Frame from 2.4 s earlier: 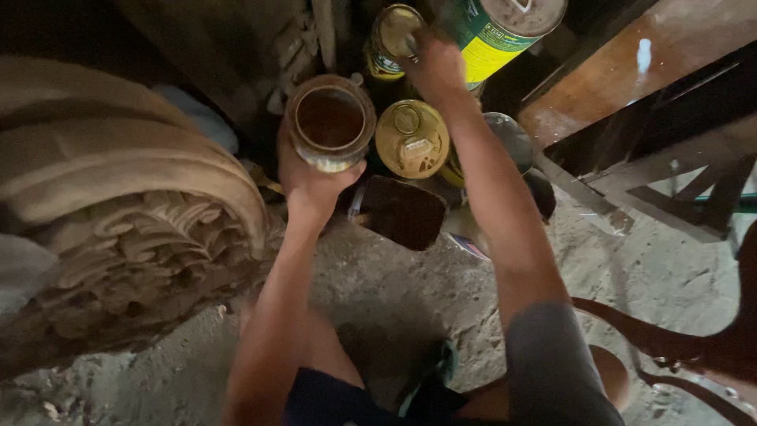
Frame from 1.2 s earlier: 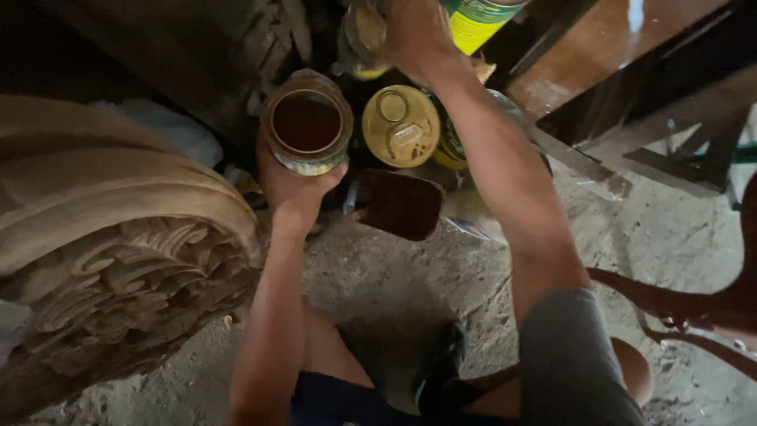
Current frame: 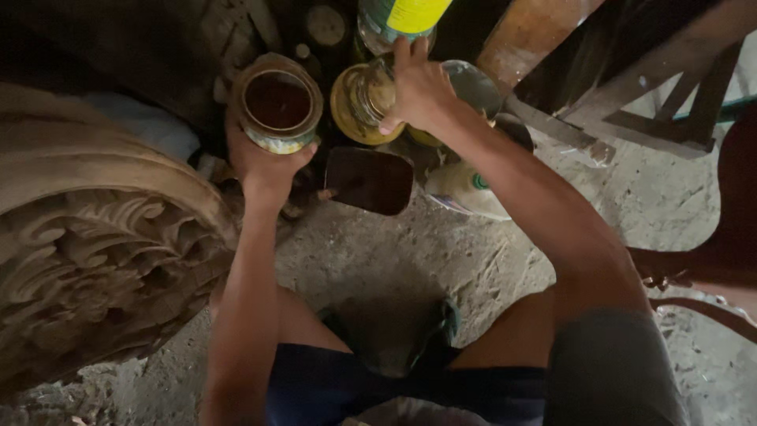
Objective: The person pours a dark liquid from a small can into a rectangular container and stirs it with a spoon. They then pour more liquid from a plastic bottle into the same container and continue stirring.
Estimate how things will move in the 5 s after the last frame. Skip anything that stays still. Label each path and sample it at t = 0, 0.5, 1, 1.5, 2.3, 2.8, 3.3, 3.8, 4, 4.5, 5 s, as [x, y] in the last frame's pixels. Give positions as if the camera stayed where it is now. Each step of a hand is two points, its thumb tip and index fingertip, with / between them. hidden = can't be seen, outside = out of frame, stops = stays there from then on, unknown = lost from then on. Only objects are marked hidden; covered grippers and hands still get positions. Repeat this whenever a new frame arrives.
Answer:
open can of brown stain: [278, 105] [282, 102] [287, 96] [271, 97] [281, 91] [296, 101] [270, 105] [273, 113] [272, 113] [272, 132] [268, 208]
small yellow-labelled can: [378, 90] [365, 83] [362, 83] [367, 79] [363, 90] stops
round whitish can lid: hidden hidden hidden hidden [455, 136] [357, 172] hidden hidden hidden hidden hidden
wooden-handled paintbrush with metal tip: hidden [482, 90] [481, 81] [458, 129] [434, 201] [416, 177] [458, 187] [414, 138] [390, 159] [398, 174] [383, 146]
left hand: [315, 138]/[246, 89] [314, 138]/[248, 90] [316, 135]/[249, 89] [307, 128]/[236, 84] [315, 130]/[240, 77] [322, 133]/[245, 85] [303, 144]/[225, 102] [299, 152]/[212, 115] [300, 151]/[218, 106] [311, 172]/[222, 129] [323, 229]/[247, 208]
right hand: [389, 132]/[404, 41] [391, 115]/[379, 33] [386, 120]/[374, 27] [379, 110]/[400, 49] [458, 174]/[470, 98] [400, 119]/[407, 97] [440, 185]/[443, 174] [384, 148]/[387, 143] [376, 169]/[373, 156] [324, 178]/[322, 157] [373, 150]/[377, 133]

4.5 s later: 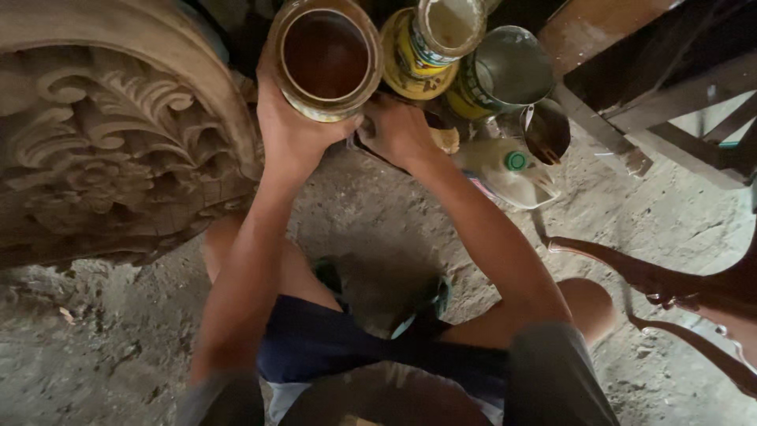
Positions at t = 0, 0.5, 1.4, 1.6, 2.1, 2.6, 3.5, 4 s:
open can of brown stain: [325, 59] [321, 153] [345, 189] [343, 188] [340, 188] [334, 195] stops
wooden-handled paintbrush with metal tip: [440, 138] [433, 104] [435, 121] [443, 112] [466, 158] [480, 155] [436, 115] [480, 145]
flat stirring stick: hidden hidden [427, 135] [429, 127] [434, 113] [444, 107] [414, 112] [433, 103]
left hand: [360, 112]/[281, 39] [355, 177]/[282, 136] [362, 206]/[316, 180] [356, 205]/[317, 176] [356, 197]/[321, 172] [346, 219]/[306, 193] [398, 239]/[385, 221] [402, 241]/[392, 222]
right hand: [363, 126]/[366, 103] [421, 107]/[430, 89] [419, 117]/[438, 111] [423, 111]/[437, 104] [439, 99]/[454, 110] [460, 90]/[470, 100] [415, 116]/[433, 107] [444, 100]/[464, 111]

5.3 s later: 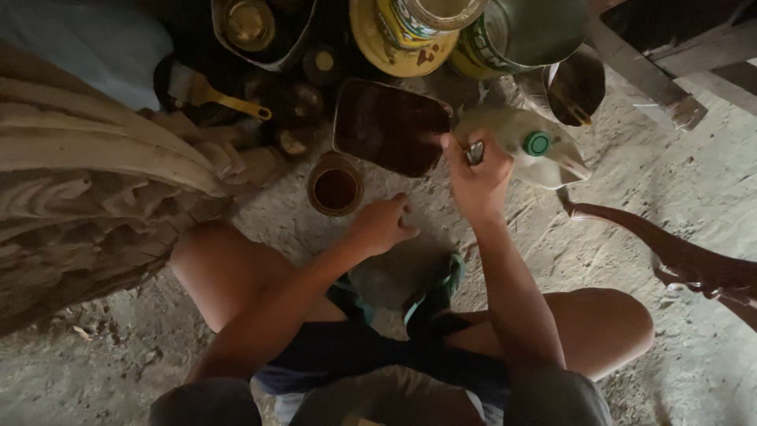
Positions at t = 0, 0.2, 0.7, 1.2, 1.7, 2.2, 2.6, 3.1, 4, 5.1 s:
wooden-handled paintbrush with metal tip: [474, 154] [452, 191] [464, 196] [480, 201] [425, 184] [433, 187] [450, 168] [479, 159] [482, 162] [465, 204]
flat stirring stick: [428, 138] [437, 135] [450, 138] [457, 141] [401, 167] [408, 157] [429, 142] [440, 144] stops
right hand: [449, 136]/[466, 149] [457, 135]/[474, 139] [492, 136]/[500, 150] [507, 137]/[518, 145] [401, 174]/[410, 157] [411, 165]/[416, 158] [437, 148]/[443, 138] [451, 149]/[460, 142] [454, 150]/[460, 146] [480, 153]/[499, 149]

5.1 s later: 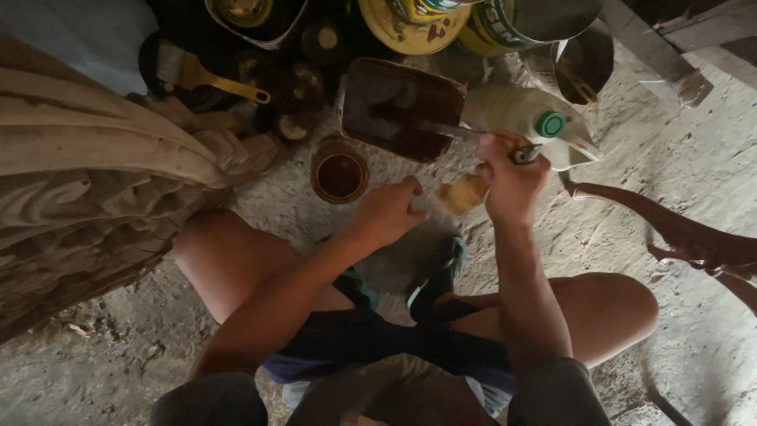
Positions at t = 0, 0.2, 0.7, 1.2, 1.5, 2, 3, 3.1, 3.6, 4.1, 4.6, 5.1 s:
wooden-handled paintbrush with metal tip: [471, 191] [481, 191] [441, 129] [400, 114] [405, 96] [446, 93] [449, 182] [449, 184] [450, 195] [456, 203] [456, 204] [479, 176]
flat stirring stick: [452, 130] [465, 130] [402, 112] hidden hidden hidden [448, 131] [450, 130] [456, 144] [459, 153] [459, 158] [457, 140]
left hand: [424, 216]/[416, 192] [424, 216]/[415, 194] [423, 214]/[411, 181] [432, 212]/[417, 187] [430, 207]/[415, 182] [330, 88]/[329, 76] [347, 98]/[344, 90] stops
right hand: [488, 138]/[507, 134] [506, 138]/[508, 138] [411, 117]/[419, 102] [379, 99]/[388, 88] [385, 89]/[398, 85] [425, 86]/[435, 83] [463, 130]/[469, 126] [466, 132]/[473, 128] [472, 147]/[473, 142] [482, 164]/[485, 156] [480, 174]/[486, 165] [464, 148]/[472, 138]

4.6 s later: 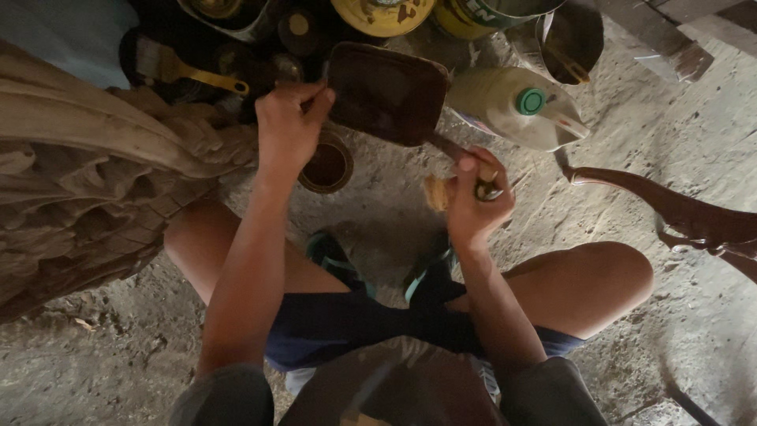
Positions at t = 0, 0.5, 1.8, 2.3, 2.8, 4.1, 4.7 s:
wooden-handled paintbrush with metal tip: [444, 192] [466, 163] [441, 159] [446, 125] [417, 146] [294, 137] [308, 181]
flat stirring stick: [446, 146] [443, 127] [432, 103] [408, 113] [389, 113] [390, 130] [408, 115]
left hand: [328, 91]/[324, 82] [330, 91]/[328, 83] [327, 90]/[323, 81] [327, 91]/[324, 82] [329, 89]/[321, 65] [377, 138]/[384, 111] [293, 81]/[283, 58]
right hand: [466, 160]/[472, 151] [449, 134]/[456, 124] [446, 101]/[449, 92] [420, 117]/[427, 104] [396, 126]/[399, 110] [386, 171]/[416, 150] [414, 110]/[422, 112]

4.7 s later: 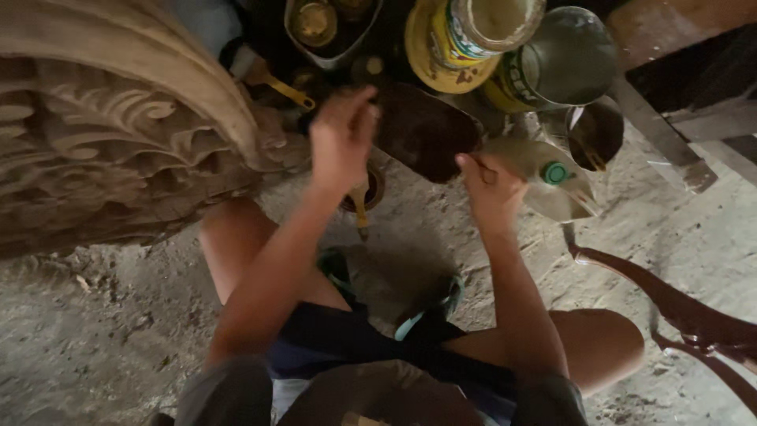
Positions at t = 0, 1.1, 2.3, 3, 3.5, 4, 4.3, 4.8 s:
flat stirring stick: [455, 162] [456, 154] [420, 171] [423, 175] [434, 186] [449, 190] [442, 152] [450, 146]
left hand: [374, 110]/[372, 90] [376, 116]/[373, 121] [378, 120]/[376, 124] stops
right hand: [463, 159]/[469, 163] [467, 147]/[469, 154] [421, 180]/[430, 169] [415, 188]/[426, 179] [423, 202]/[436, 195] [440, 223]/[457, 216] [450, 170]/[459, 164] [455, 149]/[465, 141]

